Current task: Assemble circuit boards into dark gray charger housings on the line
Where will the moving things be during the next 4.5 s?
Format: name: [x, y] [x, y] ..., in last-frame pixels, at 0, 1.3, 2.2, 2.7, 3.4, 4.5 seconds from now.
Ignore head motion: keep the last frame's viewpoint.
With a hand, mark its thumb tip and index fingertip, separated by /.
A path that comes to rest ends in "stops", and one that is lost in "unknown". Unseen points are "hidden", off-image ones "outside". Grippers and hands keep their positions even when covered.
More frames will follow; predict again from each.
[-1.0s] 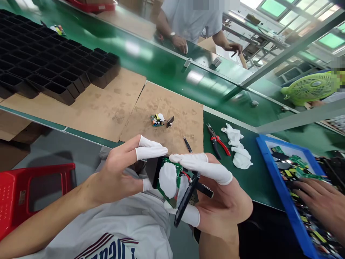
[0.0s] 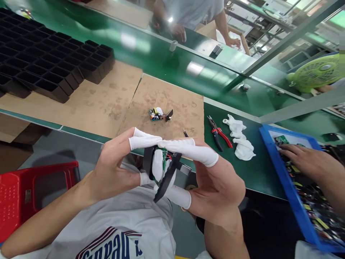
dark gray charger housing: [149, 162] [147, 160] [131, 160] [136, 162] [138, 163] [148, 156]
green circuit board with wired plug cap: [161, 165] [161, 165] [151, 171] [155, 172] [151, 165] [156, 157]
left hand: [155, 169]/[162, 144] [156, 170]/[161, 142] [139, 163]/[153, 134] [141, 165]/[159, 137] [141, 166]/[158, 139] [161, 170]/[156, 142]
right hand: [163, 180]/[171, 142] [155, 187]/[176, 144] [152, 178]/[172, 158] [147, 184]/[177, 158] [145, 178]/[160, 150] [159, 152]/[151, 136]

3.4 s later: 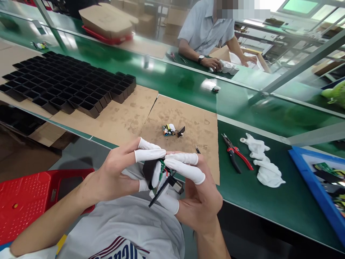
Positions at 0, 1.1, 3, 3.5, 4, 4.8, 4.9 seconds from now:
dark gray charger housing: [149, 172] [159, 168] hidden hidden [155, 146] [152, 146] [154, 149]
green circuit board with wired plug cap: [160, 175] [165, 169] hidden [189, 121] [193, 155] [181, 148] [179, 153]
left hand: [151, 176]/[167, 153] [170, 184]/[166, 156] unknown
right hand: [155, 188]/[168, 162] [168, 165]/[162, 150] unknown

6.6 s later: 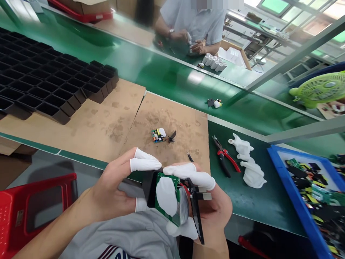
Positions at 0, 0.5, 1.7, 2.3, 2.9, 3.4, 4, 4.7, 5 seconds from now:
dark gray charger housing: [150, 188] [147, 185] [145, 180] [147, 178] [149, 174] [148, 172] [151, 166] [154, 155] [158, 154]
green circuit board with wired plug cap: [169, 196] [160, 192] [152, 181] [151, 178] [153, 176] [152, 172] [155, 166] [165, 153] [168, 150]
left hand: [159, 200]/[163, 168] [155, 193]/[160, 168] [159, 197]/[155, 167] [158, 192]/[156, 163] [158, 187]/[157, 161] [157, 183]/[156, 160] [156, 175]/[157, 152] [157, 160]/[166, 141] [162, 166]/[170, 143]
right hand: [162, 224]/[180, 175] [154, 223]/[168, 173] [140, 202]/[151, 165] [159, 177]/[153, 159] [155, 177]/[152, 157] [143, 181]/[149, 156] [148, 170]/[155, 150] [162, 157]/[168, 153] [162, 158]/[170, 152]

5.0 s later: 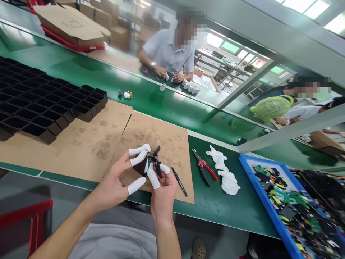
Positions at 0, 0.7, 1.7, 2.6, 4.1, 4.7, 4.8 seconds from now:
dark gray charger housing: [140, 166] [137, 162] [152, 168] [124, 158] [129, 170] [123, 179] [121, 179]
green circuit board with wired plug cap: [150, 163] [148, 155] [149, 155] hidden [114, 156] [106, 164] [105, 166]
black tweezers: [180, 182] [180, 182] [180, 182] [177, 176] [159, 187] [151, 191] [150, 194]
left hand: [145, 177]/[150, 156] [140, 164]/[129, 152] [149, 180]/[137, 168] [119, 161]/[122, 163] [138, 181]/[121, 159] [126, 186]/[111, 169] [124, 188]/[110, 171]
right hand: [145, 170]/[153, 165] [155, 173]/[157, 175] [148, 181]/[150, 164] [171, 167]/[173, 164] [154, 178]/[144, 181] [133, 183]/[126, 179] [131, 184]/[125, 183]

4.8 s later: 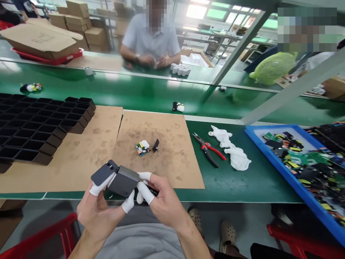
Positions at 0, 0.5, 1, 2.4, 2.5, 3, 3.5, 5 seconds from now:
dark gray charger housing: [124, 182] [122, 184] [122, 184] [127, 168] [127, 169] [126, 164] stops
green circuit board with wired plug cap: [105, 173] [105, 175] [105, 174] [127, 153] [127, 153] [109, 154] [129, 159] [128, 158]
black tweezers: [153, 191] [152, 193] [154, 194] [176, 165] [176, 165] [178, 159] stops
left hand: [130, 189]/[111, 177] [122, 189]/[108, 180] [121, 186]/[106, 179] [122, 176]/[122, 173] [122, 178]/[122, 170] [133, 170]/[115, 157] [127, 172]/[123, 160] [122, 171]/[122, 164]
right hand: [131, 186]/[126, 185] [131, 190]/[126, 188] [133, 190]/[127, 186] [169, 162]/[166, 154] [169, 162]/[166, 154] [177, 157]/[173, 149] [130, 174]/[131, 160] [132, 169]/[130, 157]

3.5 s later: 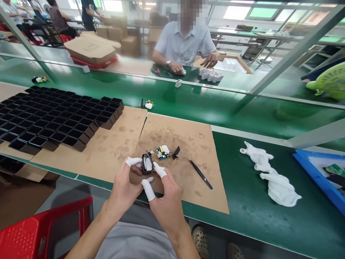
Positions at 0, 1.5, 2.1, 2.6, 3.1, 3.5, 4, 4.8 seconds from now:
left hand: [144, 175]/[142, 163] [139, 172]/[141, 166] [144, 173]/[144, 161] [142, 174]/[141, 166] [144, 174]/[141, 168] [140, 177]/[139, 170] [141, 180]/[138, 170] [146, 182]/[146, 168]
right hand: [147, 178]/[150, 164] [149, 173]/[149, 161] [150, 158]/[149, 153] [145, 165]/[136, 158] [150, 169]/[139, 162] [146, 169]/[139, 165] [151, 174]/[140, 167] [154, 176]/[141, 165]

